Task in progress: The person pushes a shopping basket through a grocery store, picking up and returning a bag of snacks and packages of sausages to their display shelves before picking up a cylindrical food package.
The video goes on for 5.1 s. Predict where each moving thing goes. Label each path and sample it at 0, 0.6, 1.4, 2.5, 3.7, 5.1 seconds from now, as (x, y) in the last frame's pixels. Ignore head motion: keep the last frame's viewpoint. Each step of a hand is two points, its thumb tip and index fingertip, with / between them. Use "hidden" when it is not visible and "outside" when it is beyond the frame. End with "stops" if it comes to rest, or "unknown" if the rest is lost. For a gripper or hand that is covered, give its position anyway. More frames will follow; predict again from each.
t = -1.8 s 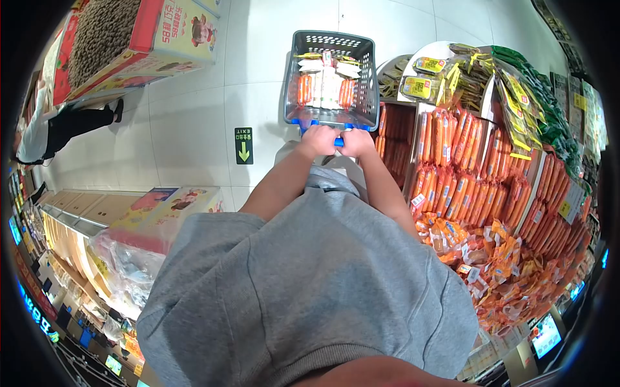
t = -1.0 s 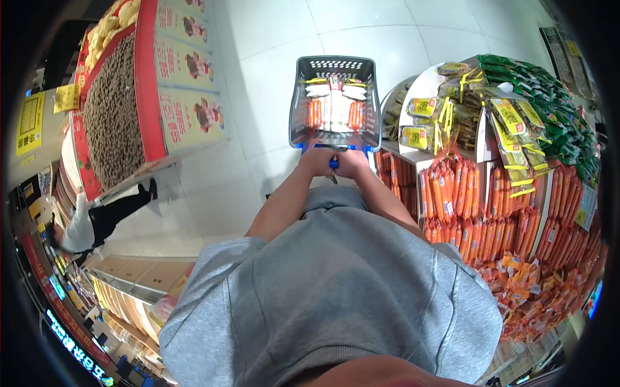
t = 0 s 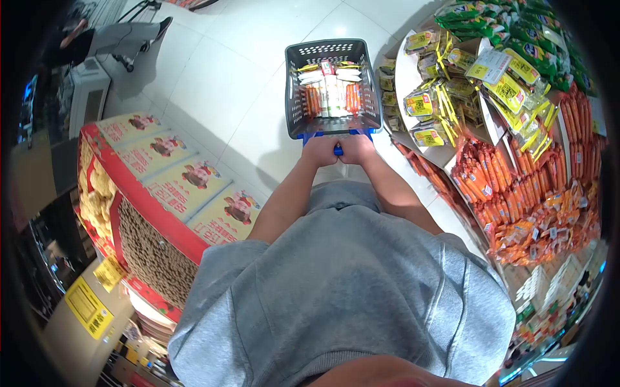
black wheeled shopping basket with blue handle: (331, 89) (345, 46) (358, 6) outside outside outside
left hand: (335, 153)/(336, 146) (328, 97)/(324, 94) (336, 34)/(336, 31) outside outside outside
right hand: (341, 155)/(343, 149) (334, 103)/(337, 100) (343, 37)/(346, 37) outside outside (506, 7)/(509, 12)

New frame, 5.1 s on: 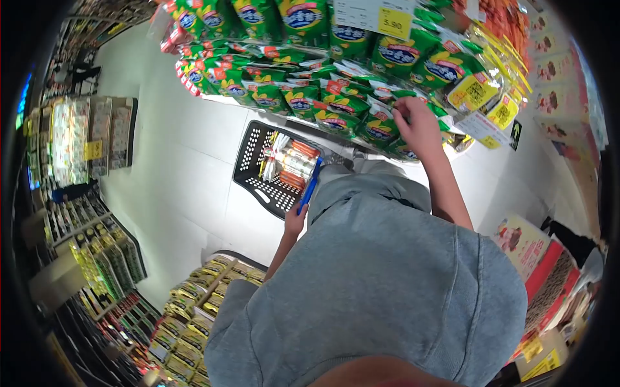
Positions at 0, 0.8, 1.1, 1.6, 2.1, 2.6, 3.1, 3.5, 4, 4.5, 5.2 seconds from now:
green corn sausage bag: (404, 148) (413, 148) (424, 158) (391, 137) (379, 142) (380, 137) (372, 143) (381, 157) (386, 178) (395, 172) (390, 172)
left hand: (307, 205)/(304, 210) (344, 158)/(338, 145) (410, 175)/(412, 140) (394, 164)/(387, 142) (390, 170)/(378, 142) (386, 160)/(374, 134) (362, 148)/(358, 130) (383, 171)/(370, 146) (376, 148)/(374, 139) (391, 147)/(386, 133) (390, 149)/(382, 133)
right hand: (396, 113)/(400, 106) (420, 148)/(417, 140) (449, 167)/(446, 157) (421, 180)/(428, 164) (411, 181)/(411, 178) (400, 146)/(390, 140) (379, 157)/(376, 136) (393, 145)/(387, 132) (395, 163)/(385, 147) (403, 149)/(390, 143) (398, 147)/(386, 143)

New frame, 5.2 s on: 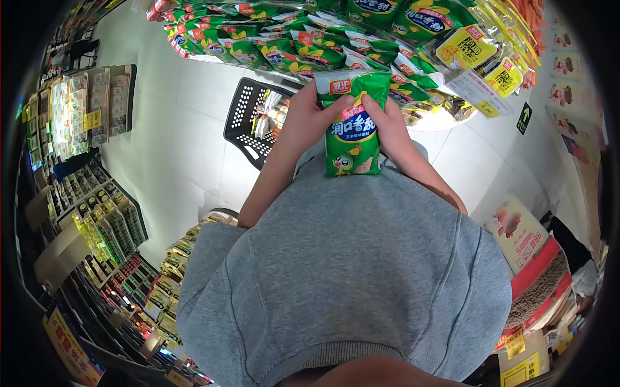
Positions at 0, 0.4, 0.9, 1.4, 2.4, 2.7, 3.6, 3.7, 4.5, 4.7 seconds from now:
green corn sausage bag: (353, 124) (332, 126) (323, 124) (344, 119) (393, 99) stops
left hand: (351, 97)/(345, 81) (320, 93)/(323, 84) (314, 94)/(315, 82) (334, 95)/(329, 78) (380, 107)/(379, 89) (375, 106)/(374, 90) (375, 109)/(372, 85) (374, 108)/(372, 86) (301, 77)/(297, 59) (300, 80)/(295, 62)
right hand: (364, 97)/(353, 93) (344, 100)/(337, 95) (332, 103)/(329, 98) (349, 105)/(349, 90) (397, 111)/(401, 90) (400, 111)/(405, 96) (401, 103)/(406, 96) (402, 105)/(408, 97) (398, 95)/(404, 82) (390, 96)/(394, 83)

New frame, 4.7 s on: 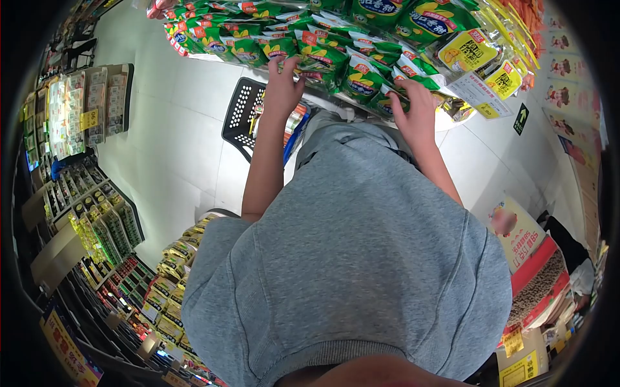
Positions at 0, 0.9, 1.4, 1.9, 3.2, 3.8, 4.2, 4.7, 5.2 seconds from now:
green corn sausage bag: (318, 61) (314, 90) (353, 86) (373, 100) (363, 101) (351, 105) (354, 109) (367, 110) (361, 108)
left hand: (303, 79)/(298, 62) (292, 87)/(266, 61) (317, 73)/(324, 47) (375, 119)/(363, 76) (351, 124)/(348, 96) (354, 135)/(341, 99) (359, 142)/(338, 96) (368, 133)/(347, 95) (360, 124)/(347, 88)
right hand: (394, 97)/(398, 84) (323, 104)/(328, 62) (373, 121)/(360, 87) (377, 118)/(381, 87) (368, 111)/(372, 89) (357, 118)/(363, 94) (355, 123)/(360, 96) (368, 121)/(374, 96) (357, 133)/(368, 95)

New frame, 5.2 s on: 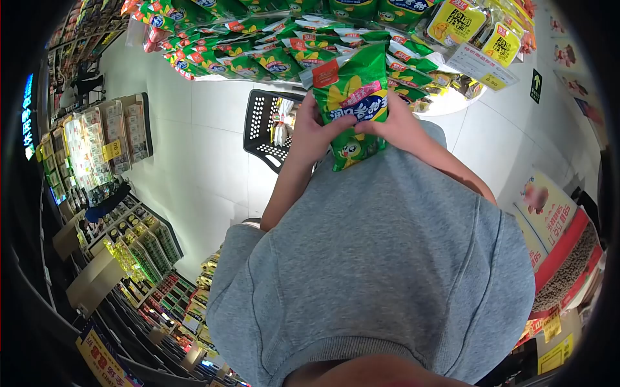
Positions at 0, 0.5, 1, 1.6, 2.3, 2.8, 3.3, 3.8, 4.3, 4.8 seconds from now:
green corn sausage bag: (352, 104) (347, 111) (336, 114) (340, 108) (333, 110) (333, 111) (349, 100) (340, 102) (335, 103) (341, 104)
left hand: (355, 120)/(338, 87) (348, 125)/(331, 92) (342, 124)/(317, 87) (311, 83)/(314, 78) (344, 126)/(333, 97) (336, 121)/(328, 100) (355, 111)/(347, 91) (332, 101)/(328, 91) (318, 96)/(323, 93) (307, 93)/(316, 88)
right hand: (354, 130)/(361, 89) (349, 138)/(349, 101) (342, 144)/(343, 99) (345, 142)/(357, 90) (342, 141)/(346, 95) (337, 137)/(336, 99) (351, 126)/(356, 93) (344, 129)/(346, 97) (340, 129)/(341, 94) (342, 124)/(343, 97)

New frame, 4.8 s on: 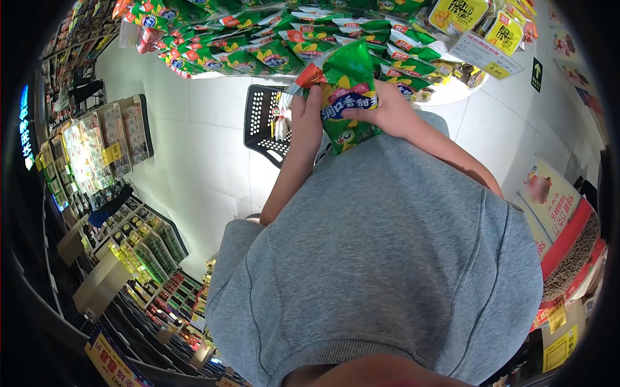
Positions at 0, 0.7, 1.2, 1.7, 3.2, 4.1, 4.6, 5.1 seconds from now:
green corn sausage bag: (344, 96) (339, 94) (339, 96) (337, 100) (329, 102) (335, 100) (337, 95) (342, 98)
left hand: (308, 85)/(317, 80) (296, 78)/(313, 72) (299, 75)/(313, 72) (299, 73)/(312, 72) (344, 121)/(314, 88) (350, 118)/(316, 81) (351, 115)/(323, 83) (355, 120)/(325, 79)
right hand: (346, 116)/(346, 88) (346, 119)/(344, 86) (347, 121)/(347, 88) (345, 127)/(347, 89) (354, 116)/(353, 103) (352, 113)/(347, 91) (352, 112)/(356, 91) (358, 117)/(350, 85)

